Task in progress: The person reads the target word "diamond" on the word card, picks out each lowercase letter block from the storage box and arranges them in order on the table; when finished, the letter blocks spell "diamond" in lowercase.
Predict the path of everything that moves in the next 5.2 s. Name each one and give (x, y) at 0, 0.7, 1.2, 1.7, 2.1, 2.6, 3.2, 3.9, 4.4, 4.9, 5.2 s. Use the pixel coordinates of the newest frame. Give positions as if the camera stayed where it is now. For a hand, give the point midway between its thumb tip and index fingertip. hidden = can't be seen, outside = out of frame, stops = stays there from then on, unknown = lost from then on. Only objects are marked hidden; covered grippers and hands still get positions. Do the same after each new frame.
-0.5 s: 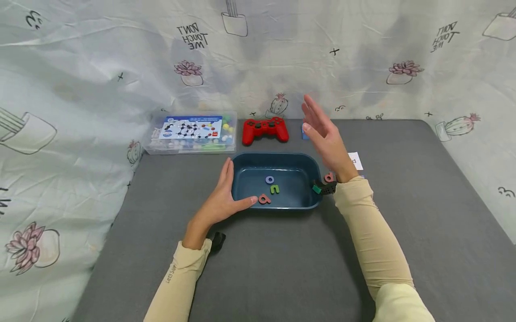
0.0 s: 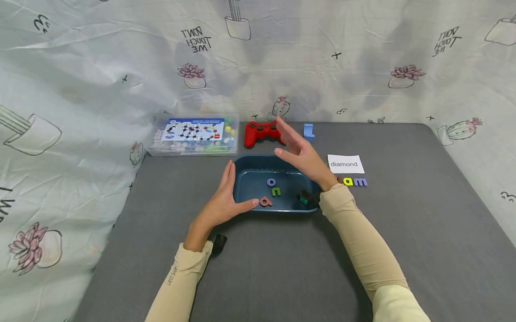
purple letter o block: (271, 182) (271, 182) (271, 182) (271, 182) (271, 182) (269, 183) (268, 183) (272, 164) (290, 159) (309, 160) (323, 164)
right hand: (275, 134) (260, 163) (258, 179) (265, 184) (266, 185) (264, 183) (264, 184) (269, 165) (286, 160) (306, 161) (320, 166)

